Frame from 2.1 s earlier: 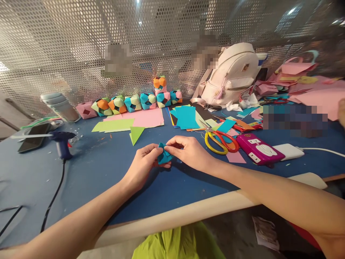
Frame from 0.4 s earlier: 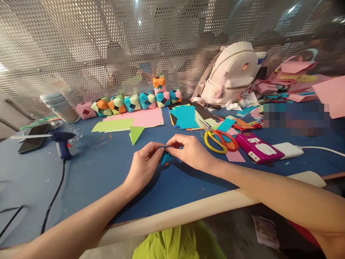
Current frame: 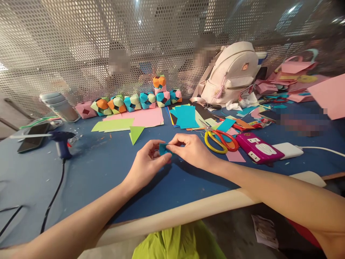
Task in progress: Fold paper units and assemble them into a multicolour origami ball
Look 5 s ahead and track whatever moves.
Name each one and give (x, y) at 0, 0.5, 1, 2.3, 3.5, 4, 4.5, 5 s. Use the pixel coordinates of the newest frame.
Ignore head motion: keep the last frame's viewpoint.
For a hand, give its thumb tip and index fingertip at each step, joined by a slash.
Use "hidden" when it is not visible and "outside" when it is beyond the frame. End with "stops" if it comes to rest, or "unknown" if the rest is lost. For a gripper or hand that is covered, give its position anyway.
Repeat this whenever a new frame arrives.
left hand: (170, 153)/(166, 147) (169, 153)/(165, 150) (168, 153)/(164, 150) (169, 153)/(162, 160) (165, 153)/(162, 154) (165, 145)/(166, 149) (164, 144)/(166, 145) (164, 144)/(168, 146)

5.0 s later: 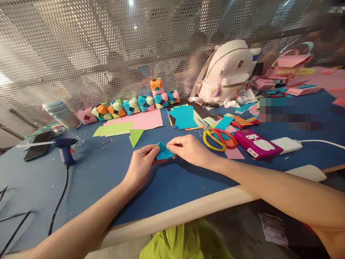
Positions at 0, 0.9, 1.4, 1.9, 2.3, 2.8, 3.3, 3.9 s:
small blue folded paper unit: (164, 152) (164, 151) (165, 152) (166, 154) (167, 154) (169, 159) (170, 162) (167, 154)
left hand: (163, 146)/(167, 147) (162, 145)/(167, 145) (162, 146)/(167, 146) (164, 147)/(168, 148) (165, 149)/(169, 150) (166, 150)/(167, 153) (168, 151)/(167, 154) (160, 150)/(159, 154)

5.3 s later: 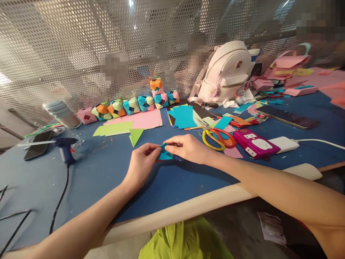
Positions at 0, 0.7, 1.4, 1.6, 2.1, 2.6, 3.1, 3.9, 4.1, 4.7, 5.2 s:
left hand: (165, 148)/(164, 150) (164, 147)/(167, 150) (164, 148)/(165, 153) (163, 147)/(167, 149) (166, 150)/(168, 154) (165, 150)/(166, 153) (167, 152)/(166, 156) (163, 150)/(158, 155) (163, 151)/(156, 155) (165, 152)/(158, 156) (162, 148)/(155, 153)
right hand: (166, 149)/(164, 150) (169, 150)/(169, 155) (167, 149)/(167, 155) (167, 147)/(168, 152) (168, 148)/(167, 153) (167, 149)/(164, 153) (165, 149)/(162, 150) (165, 147)/(168, 152) (167, 149)/(171, 154) stops

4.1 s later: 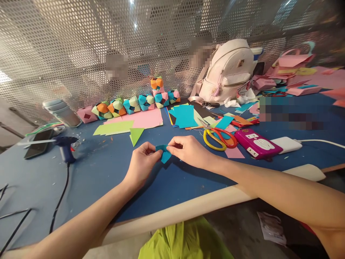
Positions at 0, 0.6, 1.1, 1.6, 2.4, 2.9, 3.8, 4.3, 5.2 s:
small blue folded paper unit: (164, 153) (165, 156) (163, 151) (162, 152) (159, 154) (171, 134) (167, 136) (160, 127) (163, 120)
light green folded paper triangle: (136, 135) (136, 135) (136, 135) (136, 135) (136, 135) (136, 135) (135, 134) (137, 131) (178, 119)
left hand: (164, 151)/(156, 155) (166, 152)/(158, 156) (163, 147)/(155, 153) (161, 150)/(154, 153) (162, 154)/(159, 151) (134, 127)/(134, 129) (136, 134)/(130, 131) (134, 135)/(135, 137) (164, 124)/(168, 121)
right hand: (168, 148)/(172, 153) (167, 151)/(174, 155) (168, 149)/(174, 154) (167, 146)/(173, 155) (164, 148)/(172, 155) (175, 130)/(181, 137) (171, 130)/(180, 141) (166, 124)/(170, 132) (183, 120)/(187, 125)

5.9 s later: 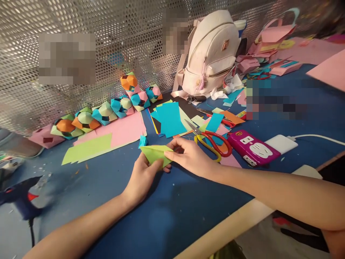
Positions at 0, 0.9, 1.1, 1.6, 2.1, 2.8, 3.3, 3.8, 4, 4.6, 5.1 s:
light green folded paper triangle: (157, 154) (171, 157) (172, 159) (164, 152) (163, 152) (161, 158) (169, 162) (169, 167) stops
left hand: (163, 158)/(162, 151) (161, 159)/(162, 156) (164, 157)/(164, 155) (163, 155)/(162, 154) (163, 154)/(162, 156) (157, 147)/(158, 145) (162, 159)/(165, 157) (157, 160)/(159, 162) (158, 160)/(158, 162) (158, 161)/(159, 162) (166, 172)/(166, 167)
right hand: (166, 152)/(170, 152) (179, 147)/(173, 149) (178, 149)/(172, 152) (170, 146)/(166, 145) (168, 150)/(170, 152) (171, 151)/(173, 155) (171, 153)/(178, 157) (175, 161)/(169, 167) (174, 165)/(170, 171) (173, 168)/(172, 173) (172, 171)/(172, 174)

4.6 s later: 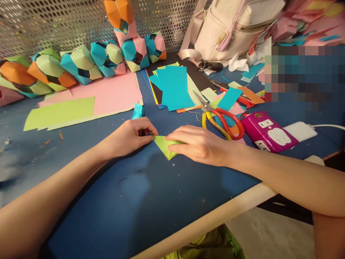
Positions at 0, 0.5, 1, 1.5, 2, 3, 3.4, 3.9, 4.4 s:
left hand: (157, 137)/(157, 138) (165, 151)/(166, 145) (165, 151)/(163, 145) (164, 151)/(163, 146) (161, 154)/(168, 156) (158, 174)/(165, 167) (162, 175)/(162, 176) (164, 176)/(166, 171) (165, 174)/(163, 175)
right hand: (175, 147)/(172, 152) (173, 150)/(171, 152) (173, 150)/(172, 154) (173, 152)/(172, 154) (175, 153)/(175, 155) (182, 158)/(171, 150) (198, 158)/(185, 143) (168, 145)/(153, 142) (182, 144)/(169, 139)

